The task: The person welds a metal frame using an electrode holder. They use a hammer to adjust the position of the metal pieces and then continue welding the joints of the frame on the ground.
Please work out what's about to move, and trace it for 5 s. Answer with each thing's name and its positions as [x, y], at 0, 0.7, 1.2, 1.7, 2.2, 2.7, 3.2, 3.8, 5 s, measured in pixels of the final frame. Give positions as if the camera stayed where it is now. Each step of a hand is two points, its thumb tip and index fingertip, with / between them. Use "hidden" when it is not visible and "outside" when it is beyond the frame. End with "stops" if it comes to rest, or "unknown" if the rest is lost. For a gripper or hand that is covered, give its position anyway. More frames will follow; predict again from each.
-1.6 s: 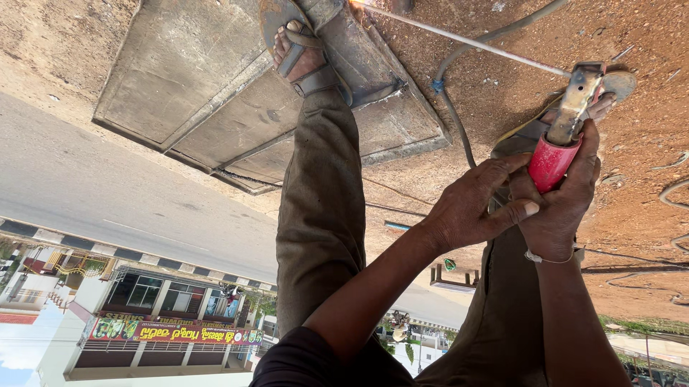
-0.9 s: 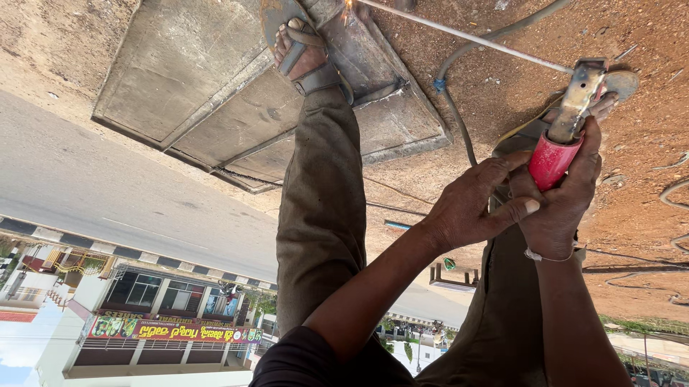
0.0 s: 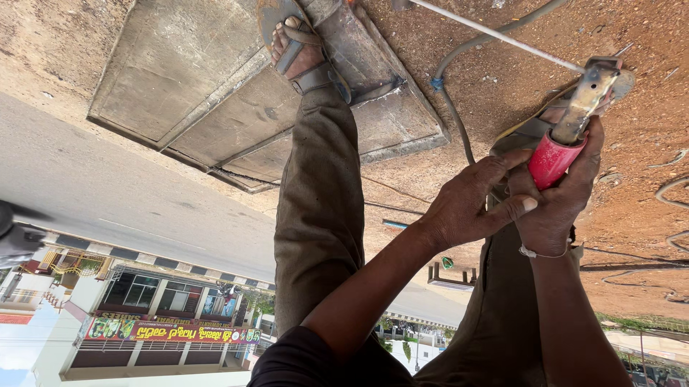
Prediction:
red-handled electrode holder with welding rod: [565, 138] [555, 130] [563, 134] [556, 128] [557, 127] [556, 127] [556, 129] [568, 126] [507, 146]
left hand: [533, 209]/[526, 151] [532, 204]/[520, 147] [534, 205]/[525, 148] [531, 199]/[519, 145] [530, 201]/[519, 146] [532, 199]/[519, 145] [532, 200]/[520, 145] [527, 193]/[519, 135] [509, 175]/[560, 100]
right hand: [521, 165]/[586, 126] [519, 164]/[584, 122] [524, 167]/[589, 122] [516, 159]/[582, 118] [517, 160]/[584, 118] [517, 157]/[583, 115] [518, 163]/[584, 119] [523, 152]/[609, 117] [470, 166]/[505, 130]

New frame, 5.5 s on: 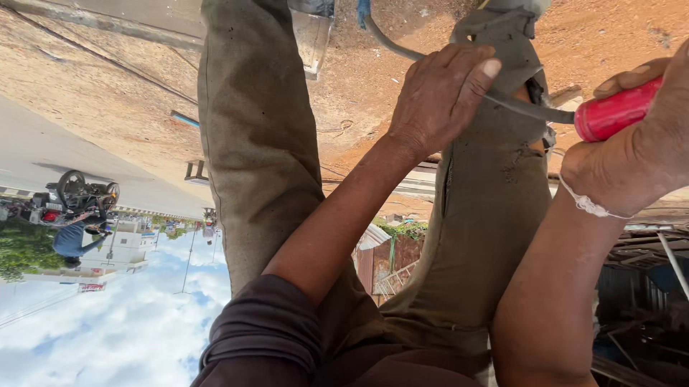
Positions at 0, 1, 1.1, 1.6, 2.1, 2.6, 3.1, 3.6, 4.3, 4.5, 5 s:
red-handled electrode holder with welding rod: [630, 110] outside outside [517, 57] [497, 34] [501, 9] [483, 17] [488, 2] outside outside outside
left hand: [488, 65]/[485, 45] [556, 92]/[546, 109] [555, 89]/[554, 105] [505, 70]/[569, 31] [482, 83]/[508, 5] [493, 69]/outside [475, 74]/[480, 7] [486, 65]/outside [478, 65]/outside [478, 63]/outside [485, 57]/outside
right hand: [677, 57]/[647, 67] [632, 19]/outside [631, 29]/outside [507, 63]/[474, 55] [513, 51]/[521, 5] [543, 33]/outside [541, 24]/outside [539, 19]/outside [528, 18]/outside [532, 13]/outside [536, 12]/outside

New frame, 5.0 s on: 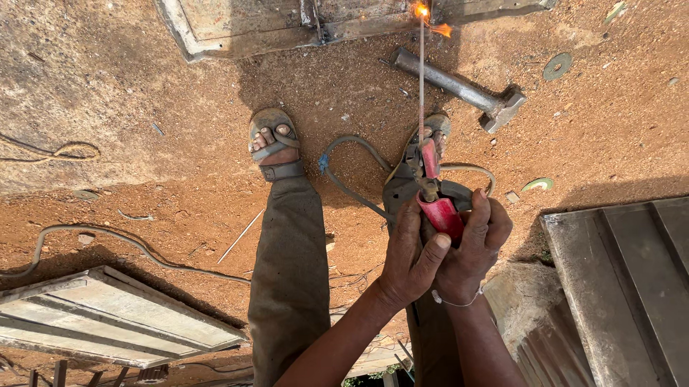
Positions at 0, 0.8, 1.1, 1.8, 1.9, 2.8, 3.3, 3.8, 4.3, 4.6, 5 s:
right hand: [431, 219]/[478, 193] [433, 219]/[478, 192] [433, 219]/[479, 194] [430, 215]/[492, 189] [430, 214]/[492, 188] [427, 212]/[483, 190] [428, 209]/[486, 186] [430, 208]/[485, 184] [426, 211]/[479, 187] [428, 210]/[476, 185] [428, 209]/[478, 181]

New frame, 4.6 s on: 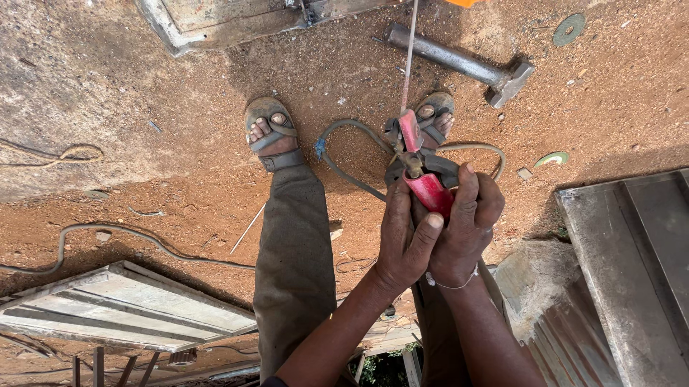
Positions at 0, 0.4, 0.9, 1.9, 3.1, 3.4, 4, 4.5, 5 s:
red-handled electrode holder with welding rod: [419, 172] [420, 168] [422, 166] [423, 165] [420, 170] [427, 156] [503, 123] [444, 137] [477, 154]
left hand: [439, 216]/[422, 168] [438, 213]/[425, 170] [438, 213]/[430, 173] [439, 213]/[429, 171] [432, 219]/[413, 161] [436, 217]/[414, 162] [437, 215]/[416, 156] [443, 209]/[415, 156] [443, 226]/[419, 172]
right hand: [420, 196]/[466, 167] [419, 195]/[467, 163] [428, 195]/[470, 162] [417, 193]/[471, 161] [416, 195]/[471, 164] [420, 188]/[477, 154] [459, 162]/[549, 131] [423, 172]/[496, 140] [437, 188]/[510, 157]

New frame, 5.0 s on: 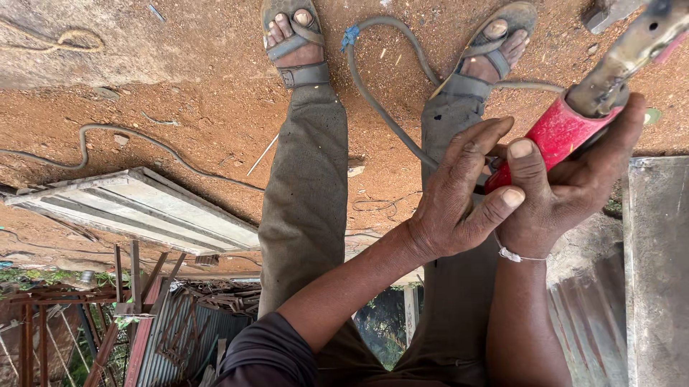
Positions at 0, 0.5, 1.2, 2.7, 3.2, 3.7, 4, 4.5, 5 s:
red-handled electrode holder with welding rod: [587, 105] [557, 88] [544, 90] [555, 82] stops
left hand: [518, 196]/[496, 124] [517, 183]/[490, 115] [527, 186]/[500, 121] [530, 182]/[501, 112] [534, 180]/[504, 116] [534, 180]/[502, 113] [539, 183]/[510, 118] [537, 184]/[505, 114] [535, 182]/[497, 112]
right hand: [517, 147]/[628, 114] [508, 123]/[596, 89] [501, 127]/[586, 84] [510, 119]/[589, 84] [511, 120]/[589, 83] [510, 115]/[586, 81] [507, 118]/[586, 84] stops

